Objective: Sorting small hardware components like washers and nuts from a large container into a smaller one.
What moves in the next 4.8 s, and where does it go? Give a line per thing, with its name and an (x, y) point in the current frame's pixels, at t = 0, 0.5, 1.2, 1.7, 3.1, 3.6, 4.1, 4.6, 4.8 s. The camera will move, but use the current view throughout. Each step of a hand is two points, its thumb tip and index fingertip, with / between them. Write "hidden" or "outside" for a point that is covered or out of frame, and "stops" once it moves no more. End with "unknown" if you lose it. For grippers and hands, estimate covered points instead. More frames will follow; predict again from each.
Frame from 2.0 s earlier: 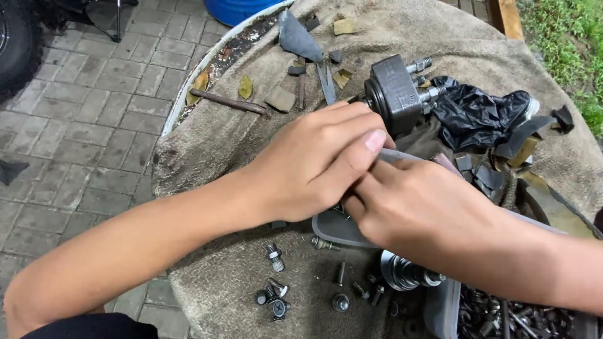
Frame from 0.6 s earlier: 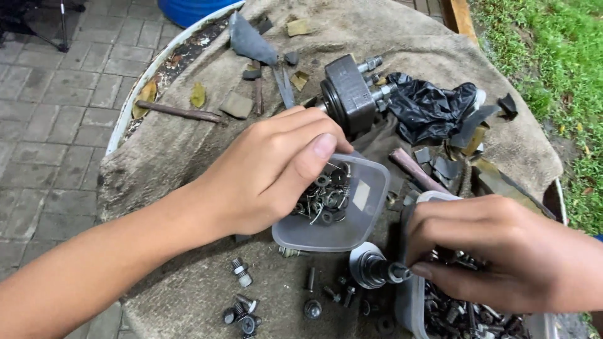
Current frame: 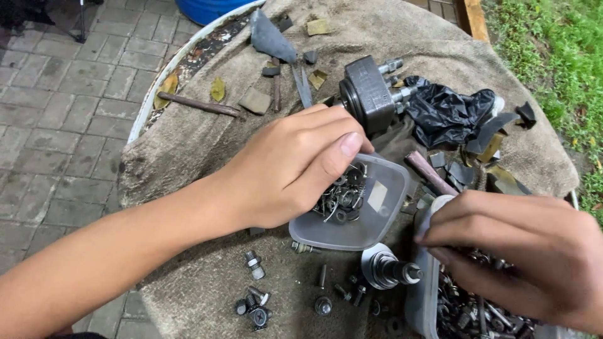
small translucent plastic tub of washers: (351, 202) (339, 201) (354, 190) (371, 186) (374, 191) (349, 177) (350, 168) stops
large bolt stacked with washers: (386, 268) (386, 268) (386, 268) (386, 268) (386, 268) (386, 268) (395, 275) (390, 285) (392, 284)
steel ring washer: hidden hidden hidden hidden hidden (354, 205) (430, 283) (429, 278) (429, 276)
left hand: (353, 140)/(359, 162) (337, 119)/(360, 153) (348, 108)/(362, 147) (362, 113)/(372, 144) (363, 124)/(372, 148) (346, 113)/(326, 148) (416, 299)/(392, 259) (423, 265)/(436, 252) (417, 301)/(426, 266)
right hand: (435, 255)/(421, 247) (345, 210)/(336, 209) (332, 197)/(331, 198) (328, 195)/(341, 201) (337, 278)/(329, 247) (363, 218)/(349, 206) (488, 338)/(448, 302) outside/(423, 292) outside/(433, 301)

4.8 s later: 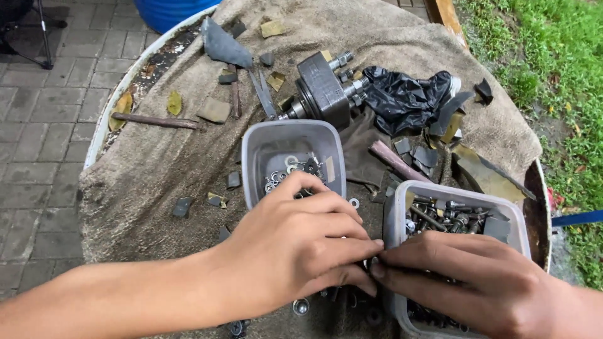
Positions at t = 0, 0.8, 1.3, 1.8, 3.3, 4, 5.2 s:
large bolt stacked with washers: (360, 270) (371, 264) (370, 261) (369, 256) (369, 259) (361, 258) hidden
steel ring washer: (380, 257) (381, 251) (378, 253) (375, 251) (365, 227) (395, 253) hidden
left hand: (372, 283)/(379, 248) (376, 281)/(372, 257) (376, 277)/(365, 252) (367, 275)/(369, 246) (368, 275)/(376, 241) (381, 275)/(377, 242) (386, 264)/(374, 265)
right hand: (437, 335)/(386, 280) (394, 259)/(383, 249) (386, 265)/(385, 251) (414, 284)/(377, 272) (374, 242)/(364, 224) (406, 260)/(401, 252) (382, 243)/(373, 235)

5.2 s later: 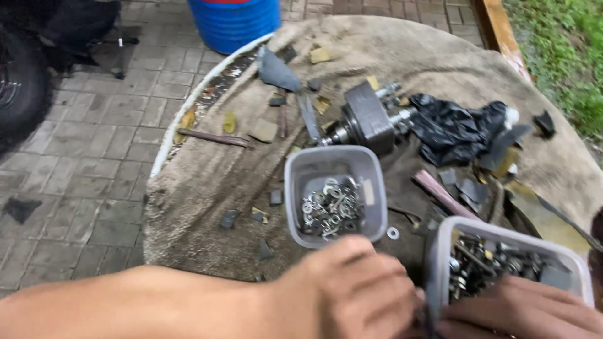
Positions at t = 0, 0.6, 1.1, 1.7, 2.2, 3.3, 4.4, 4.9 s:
large bolt stacked with washers: hidden (386, 277) (402, 284) hidden hidden hidden hidden hidden
left hand: (423, 305)/(408, 303) (371, 303)/(397, 291) (404, 273)/(401, 270) (403, 298)/(391, 277) (396, 284)/(377, 276) (389, 271)/(376, 269) (384, 299)/(397, 291) (393, 297)/(399, 284)
right hand: (417, 278)/(408, 268) (339, 207)/(335, 210) (339, 190)/(339, 198) (439, 323)/(401, 295) outside/(406, 296) (409, 304)/(403, 279) outside/(413, 289) (444, 296)/(414, 284)

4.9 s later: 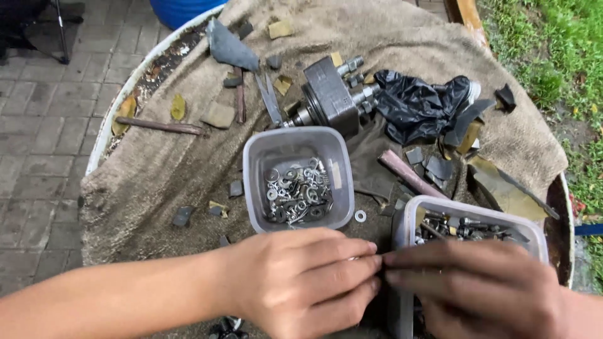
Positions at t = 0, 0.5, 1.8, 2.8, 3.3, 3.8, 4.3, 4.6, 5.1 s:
small translucent plastic tub of washers: (298, 180) (298, 180) (298, 180) (313, 227) (321, 216) (318, 217) (326, 216) stops
large bolt stacked with washers: hidden (372, 272) (387, 286) (373, 287) stops
left hand: (369, 305)/(374, 287) (372, 292)/(348, 286) (383, 282)/(378, 278) (314, 199)/(340, 166) (315, 159)/(324, 173) (307, 163)/(328, 169) (304, 165)/(330, 170) (307, 161)/(332, 168) (312, 161)/(332, 167)
right hand: (421, 292)/(391, 282) (400, 305)/(378, 282) (424, 243)/(400, 234) (339, 192)/(350, 165) (338, 208)/(355, 219) (333, 243)/(339, 228) (416, 330)/(379, 300) (420, 338)/(386, 313) (423, 324)/(383, 300)

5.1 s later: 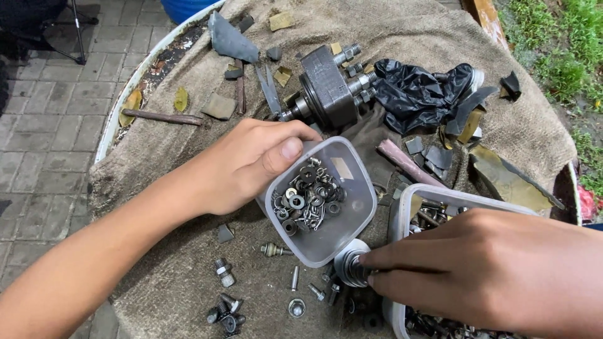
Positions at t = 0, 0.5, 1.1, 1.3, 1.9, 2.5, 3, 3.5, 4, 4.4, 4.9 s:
small translucent plastic tub of washers: (319, 201) (316, 204) (310, 214) (314, 216) (341, 210) (320, 216) (318, 217) (317, 216) (315, 223) (312, 224) (317, 218)
brass washer: hidden hidden hidden hidden hidden hidden (399, 287) (395, 292) (392, 297) stops
left hand: (297, 146)/(326, 156) (292, 150)/(325, 159) (279, 166)/(328, 154) (282, 159)/(338, 157) (307, 156)/(351, 162) (267, 171)/(334, 162) (268, 174)/(334, 164) (264, 166)/(335, 160) (269, 168)/(343, 165) (269, 166)/(343, 160) (279, 158)/(344, 159)
right hand: (412, 310)/(375, 286) (376, 279)/(355, 257) (330, 238)/(329, 222) (319, 236)/(307, 218) (311, 221)/(325, 231) (414, 304)/(394, 279) (401, 306)/(406, 292) (383, 303)/(392, 289) (331, 261)/(333, 267) (315, 222)/(305, 229) (321, 220)/(309, 227)

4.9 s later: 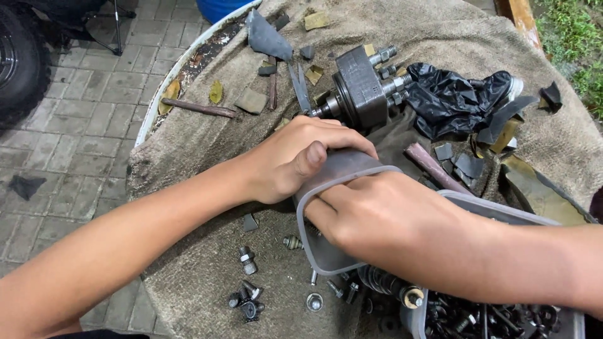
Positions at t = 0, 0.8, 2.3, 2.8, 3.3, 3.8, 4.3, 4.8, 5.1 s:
small translucent plastic tub of washers: (347, 212) (352, 205) (350, 207) (350, 209) (354, 210) (359, 209) (356, 207) (352, 213) (357, 214)
left hand: (319, 149)/(374, 158) (325, 139)/(371, 154) (329, 134)/(375, 157) (332, 140)/(375, 160) (339, 142)/(377, 161) (344, 141)/(377, 162) (340, 136)/(374, 159) (333, 146)/(375, 156) (328, 143)/(373, 158)
right hand: (346, 216)/(334, 222) (358, 192)/(339, 191) (373, 244)/(347, 230) (337, 214)/(348, 224) (348, 220)/(351, 231) (353, 227)/(350, 231) (352, 234)/(369, 231) (361, 223)/(337, 219) (421, 332)/(405, 315)

